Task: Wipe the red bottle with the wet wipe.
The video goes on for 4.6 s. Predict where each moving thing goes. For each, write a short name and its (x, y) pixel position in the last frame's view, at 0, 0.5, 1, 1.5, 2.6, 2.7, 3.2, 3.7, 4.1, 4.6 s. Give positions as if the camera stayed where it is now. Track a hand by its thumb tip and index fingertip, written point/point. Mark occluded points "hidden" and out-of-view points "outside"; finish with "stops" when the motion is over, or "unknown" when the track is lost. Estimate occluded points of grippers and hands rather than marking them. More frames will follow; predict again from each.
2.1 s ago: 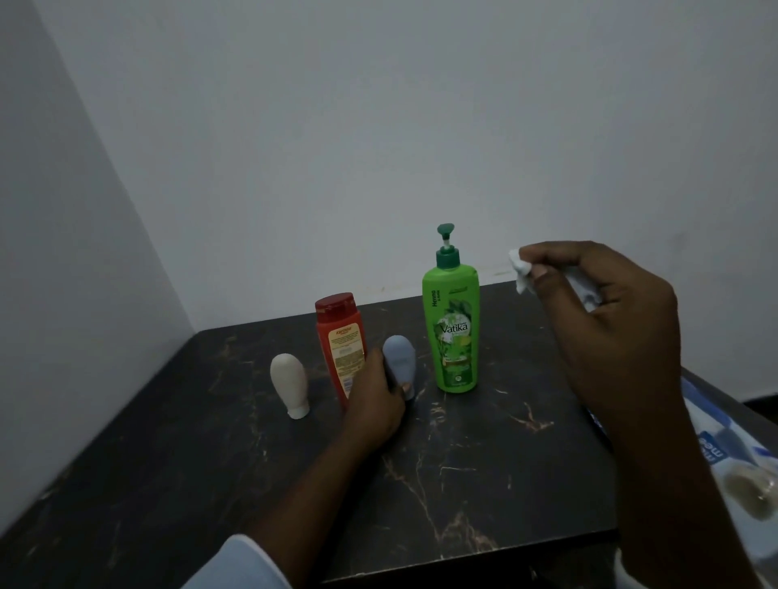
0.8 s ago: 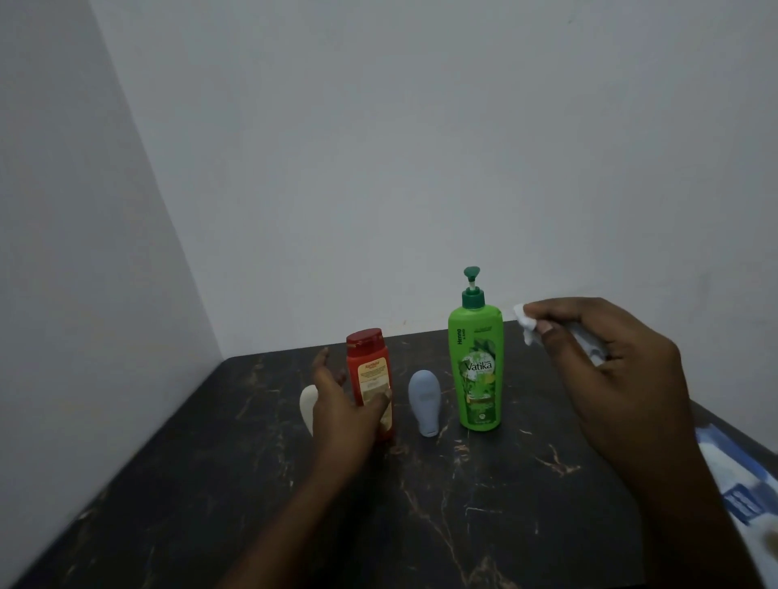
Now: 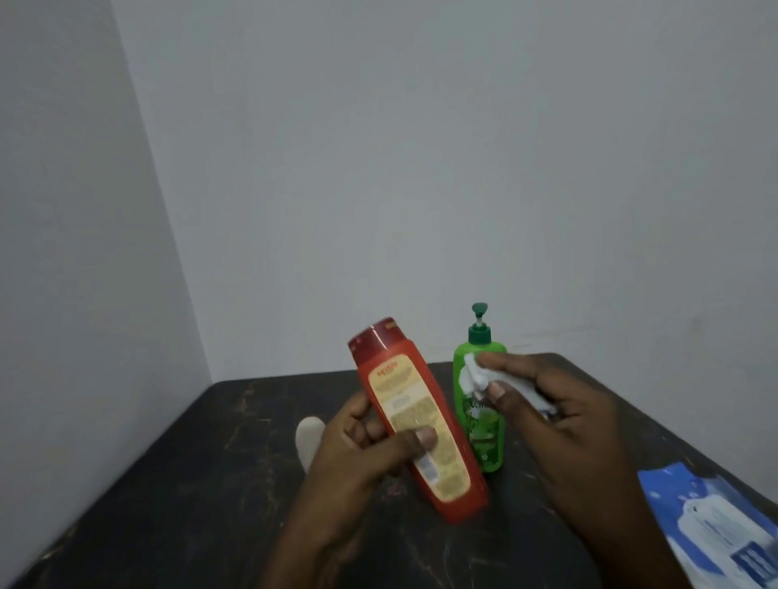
red bottle: (418, 420) (420, 446) (373, 426) (393, 438) (428, 459) (433, 451) (431, 439) (426, 442) (440, 452) (425, 450)
white wet wipe: (478, 378) (455, 376) (373, 484) (396, 440) (413, 418) (400, 454) (399, 463) (397, 459) (454, 380) (422, 409)
left hand: (430, 445)/(408, 394) (416, 460)/(403, 407) (367, 429)/(382, 400) (391, 440)/(401, 409) (404, 436)/(441, 431) (391, 428)/(430, 421) (376, 415)/(436, 413) (362, 417)/(416, 411) (409, 426)/(431, 412) (407, 438)/(423, 411)
right hand: (494, 387)/(486, 359) (477, 397)/(461, 371) (391, 496)/(372, 483) (419, 464)/(394, 445) (445, 448)/(414, 410) (434, 470)/(401, 439) (419, 470)/(394, 456) (425, 469)/(396, 436) (479, 410)/(462, 378) (436, 433)/(426, 407)

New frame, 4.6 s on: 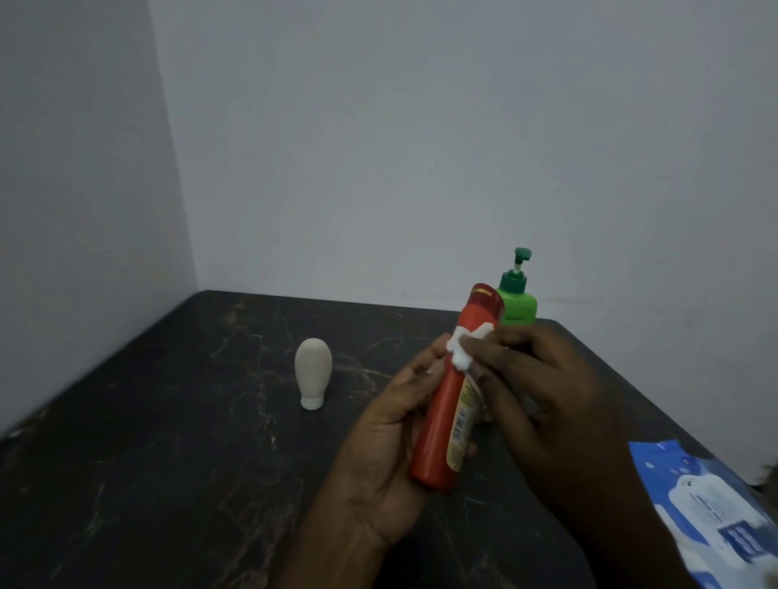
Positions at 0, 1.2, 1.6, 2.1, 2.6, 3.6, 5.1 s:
red bottle: (457, 389) (452, 378) (478, 404) (476, 406) (468, 403) (476, 408) (450, 380)
white wet wipe: (463, 346) (444, 383) (531, 327) (483, 337) (485, 331) (545, 339) (477, 374)
left hand: (443, 373)/(460, 349) (433, 378)/(459, 356) (475, 398)/(478, 361) (480, 394)/(481, 360) (474, 394)/(476, 361) (494, 407)/(484, 368) (421, 366)/(440, 358)
right hand: (479, 373)/(464, 345) (460, 398)/(439, 373) (543, 339)/(549, 308) (504, 358)/(498, 329) (506, 359)/(498, 322) (555, 331)/(553, 302) (495, 346)/(479, 373)

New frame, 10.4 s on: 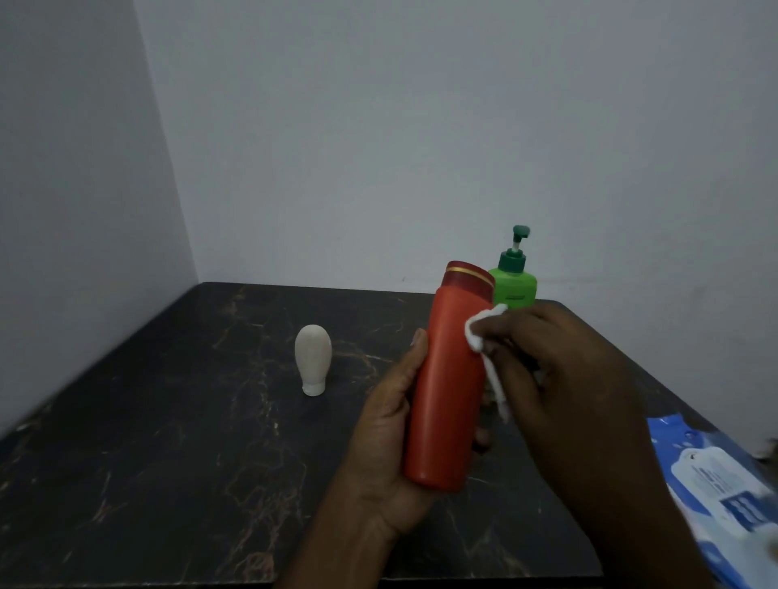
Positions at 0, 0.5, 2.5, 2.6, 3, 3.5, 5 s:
red bottle: hidden (471, 396) hidden (463, 392) (443, 377) (387, 352) hidden
white wet wipe: (479, 334) (480, 337) (527, 321) (524, 320) (490, 326) (415, 447) hidden
right hand: (492, 347)/(472, 338) (493, 354)/(477, 342) (541, 307)/(523, 300) (533, 321)/(522, 303) (505, 334)/(491, 319) (426, 440)/(412, 442) unknown

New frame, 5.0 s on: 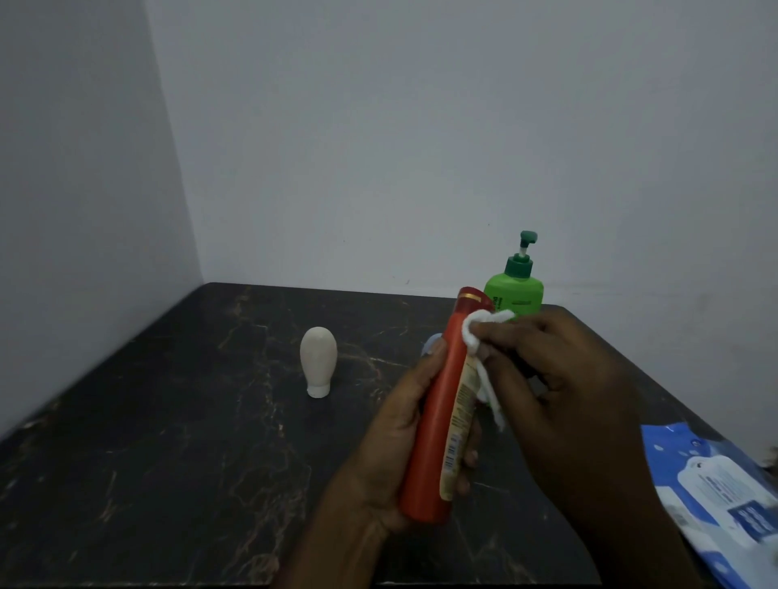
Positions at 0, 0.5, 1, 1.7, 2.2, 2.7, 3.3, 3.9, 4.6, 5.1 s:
red bottle: hidden hidden (466, 415) (437, 382) (427, 397) (428, 394) (438, 406) (450, 412) (444, 423) (447, 424)
white wet wipe: hidden hidden (523, 319) (479, 335) (448, 372) (450, 394) (448, 373) (479, 370) (461, 403) (458, 396)

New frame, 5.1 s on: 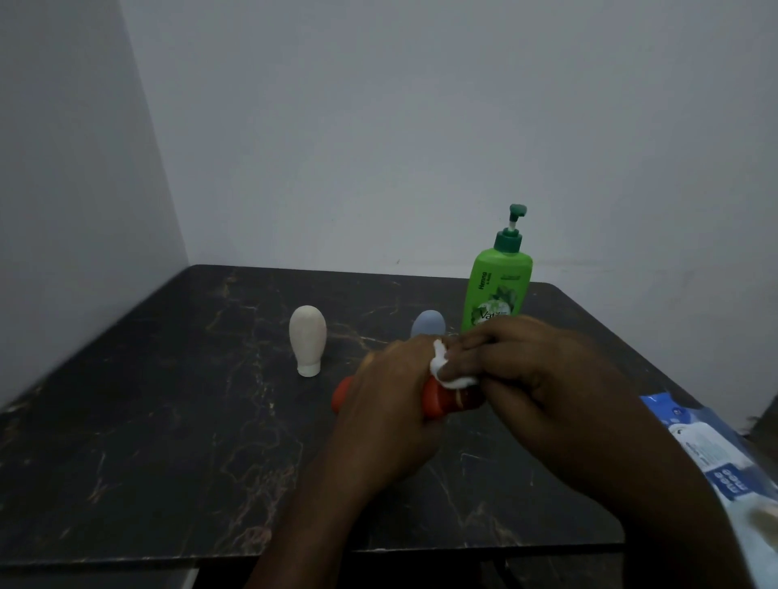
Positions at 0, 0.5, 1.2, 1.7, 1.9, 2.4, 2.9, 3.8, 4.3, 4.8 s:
red bottle: (435, 398) (423, 350) (386, 358) (401, 410) (402, 402) (436, 394) (434, 383) (387, 375) (370, 372) (376, 373)
white wet wipe: (445, 369) (469, 376) (472, 342) (377, 403) (379, 400) (455, 297) (457, 294) (415, 356) (396, 377) (393, 380)
left hand: (454, 396)/(462, 345) (436, 360)/(438, 324) (435, 332)/(406, 319) (354, 318)/(415, 328) (378, 313)/(433, 328) (422, 328)/(470, 346) (425, 329)/(460, 338) (371, 326)/(416, 342) (346, 317)/(393, 334) (346, 326)/(390, 339)
right hand: (474, 369)/(438, 370) (460, 336)/(439, 321) (478, 316)/(466, 293) (391, 409)/(362, 387) (389, 425)/(369, 415) (464, 318)/(462, 292) (466, 316)/(458, 286) (422, 375)/(405, 347) (402, 405)/(392, 393) (400, 405)/(393, 398)

